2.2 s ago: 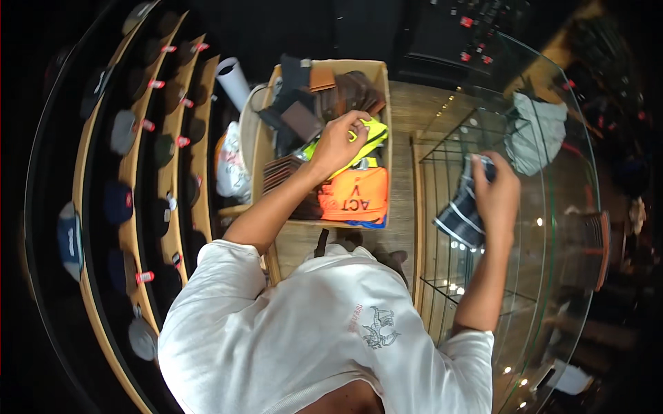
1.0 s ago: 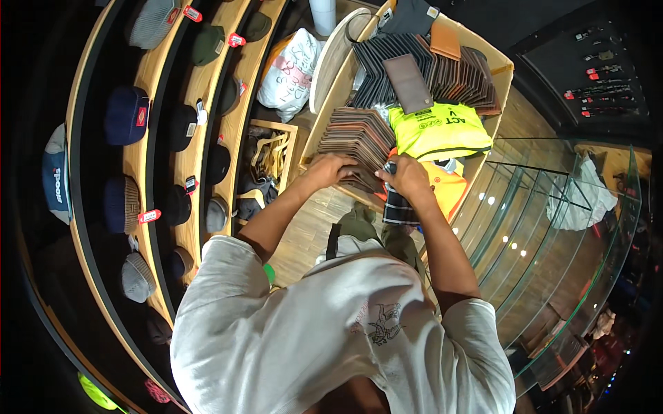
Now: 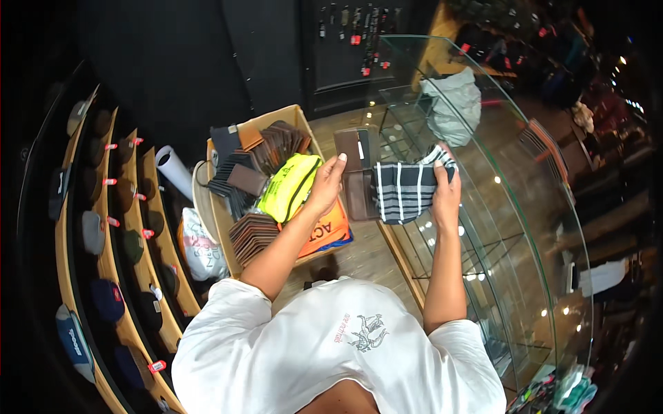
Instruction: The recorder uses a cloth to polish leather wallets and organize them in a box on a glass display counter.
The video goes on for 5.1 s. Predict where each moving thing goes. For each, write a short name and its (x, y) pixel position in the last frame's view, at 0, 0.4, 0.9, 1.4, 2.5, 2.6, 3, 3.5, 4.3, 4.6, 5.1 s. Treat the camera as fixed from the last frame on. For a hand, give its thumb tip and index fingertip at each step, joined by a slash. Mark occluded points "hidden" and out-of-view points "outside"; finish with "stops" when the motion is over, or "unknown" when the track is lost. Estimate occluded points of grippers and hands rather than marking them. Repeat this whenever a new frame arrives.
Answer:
black and white plaid cloth: (410, 188) (427, 236) (472, 274) (555, 243) stops
brown leather bifold wallet: (356, 174) (441, 187) (471, 219) (499, 213) (511, 196) (504, 187) (484, 190) (462, 235) (461, 257) (441, 242) (426, 230)
small wooden brush with black bristles: (569, 277) (569, 277) (569, 277) (569, 277) (532, 197) (517, 208) (502, 221) (493, 221) (512, 228) (476, 247) (467, 236)
left hand: (343, 159)/(353, 163) (430, 201)/(436, 194) (462, 209)/(464, 211) (494, 196)/(495, 191) (508, 189)/(513, 186) (499, 181)/(505, 178) (478, 185)/(484, 176) (456, 226)/(459, 218) (455, 249)/(461, 239) (431, 232)/(440, 223) (415, 217)/(424, 206)
right hand: (432, 162)/(435, 153) (443, 214)/(456, 190) (497, 249)/(503, 235) (574, 236)/(585, 233) (531, 211)/(548, 196) (515, 219)/(529, 201) (497, 225)/(512, 206) (493, 230)/(506, 217) (510, 231)/(517, 216) (473, 251)/(482, 234) (461, 248)/(475, 232)

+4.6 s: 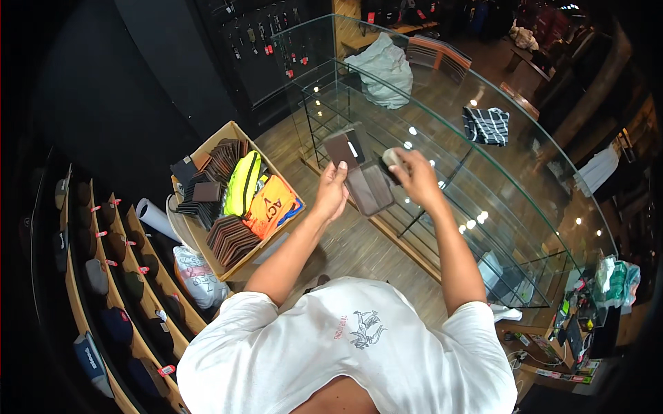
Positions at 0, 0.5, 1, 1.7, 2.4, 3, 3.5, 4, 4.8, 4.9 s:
black and white plaid cloth: (486, 125) (486, 125) (486, 125) (486, 125) (486, 125) (486, 125) (488, 114) (391, 142) (375, 162) (371, 162)
brown leather bifold wallet: (358, 169) (338, 163) (328, 155) (353, 169) (352, 150) (409, 124) (404, 137) (358, 144) (339, 153) (336, 148)
small wooden brush with black bristles: (393, 159) (365, 147) (369, 195) (381, 139) (461, 161) (535, 161) (538, 169) stops
left hand: (343, 162)/(351, 154) (320, 154)/(327, 144) (315, 144)/(322, 136) (343, 158)/(350, 150) (338, 143)/(344, 136) (393, 117)/(398, 114) (387, 130)/(394, 127) (357, 145)/(378, 147) (328, 150)/(351, 148) (324, 146)/(349, 145)
right hand: (391, 164)/(395, 146) (366, 160)/(375, 142) (368, 190)/(377, 173) (379, 150)/(389, 134) (456, 169)/(471, 161) (528, 160)/(545, 152) (486, 121)/(489, 115) (378, 180)/(378, 151) (362, 184)/(362, 155) (361, 183)/(369, 154)

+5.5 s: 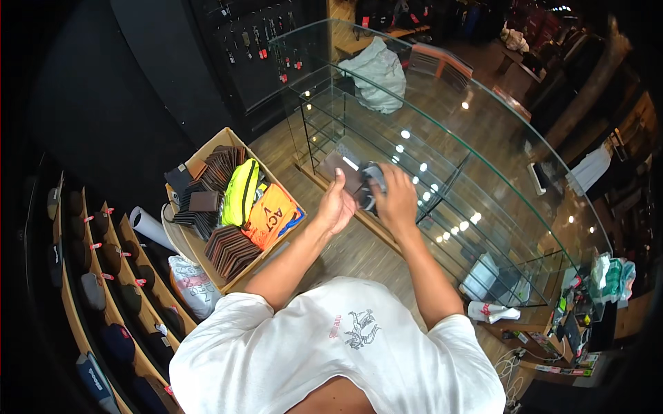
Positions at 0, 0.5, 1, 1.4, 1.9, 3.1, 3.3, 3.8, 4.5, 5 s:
black and white plaid cloth: (372, 184) (374, 163) (359, 164) (364, 150) (393, 170) (386, 175) (378, 166) (417, 151) (393, 168) (418, 167)
brown leather bifold wallet: (347, 170) (355, 176) (360, 168) (363, 162) (368, 154) (358, 159) (355, 154) (374, 163) (376, 173) (391, 176)
left hand: (337, 168)/(358, 166) (343, 167)/(366, 165) (329, 165)/(369, 162) (353, 171)/(368, 166) (366, 182)/(383, 176) (364, 161)/(379, 167) (362, 163)/(379, 169) (365, 158)/(380, 160) (380, 176)/(390, 184) (382, 169)/(394, 176)
right hand: (371, 181)/(384, 166) (368, 176)/(376, 147) (355, 180)/(356, 148) (372, 164)/(374, 146) (406, 162)/(403, 157) (399, 197)/(392, 166) (396, 191)/(385, 158) (420, 158)/(408, 161) (400, 164)/(408, 169) (427, 158)/(421, 172)

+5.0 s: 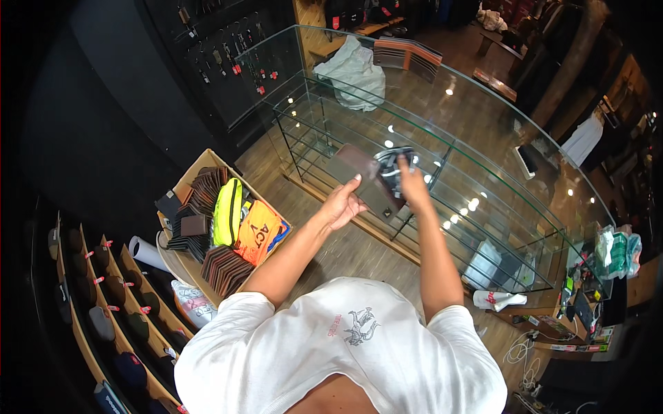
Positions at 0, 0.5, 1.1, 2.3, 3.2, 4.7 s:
black and white plaid cloth: (394, 168) (412, 197) (404, 166) (369, 188) (327, 131) (375, 160)
brown leather bifold wallet: (366, 181) (372, 176) (376, 165) (350, 184) (320, 175) (349, 155)
left hand: (355, 176)/(369, 181) (365, 170)/(379, 172) (377, 182)/(384, 193) (362, 198)/(370, 193) (319, 172)/(325, 176) (335, 159)/(357, 155)
right hand: (402, 158)/(399, 172) (422, 175)/(409, 185) (405, 195)/(394, 157) (389, 201)/(366, 165) (320, 121)/(329, 138) (383, 177)/(375, 142)

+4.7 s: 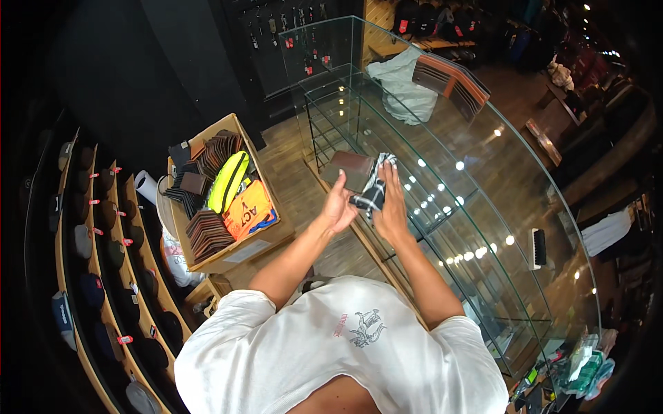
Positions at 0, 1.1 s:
black and white plaid cloth: (376, 186) (378, 200)
left hand: (335, 171)/(361, 173) (322, 163)/(349, 164)
right hand: (379, 207)/(382, 167) (376, 190)/(384, 175)

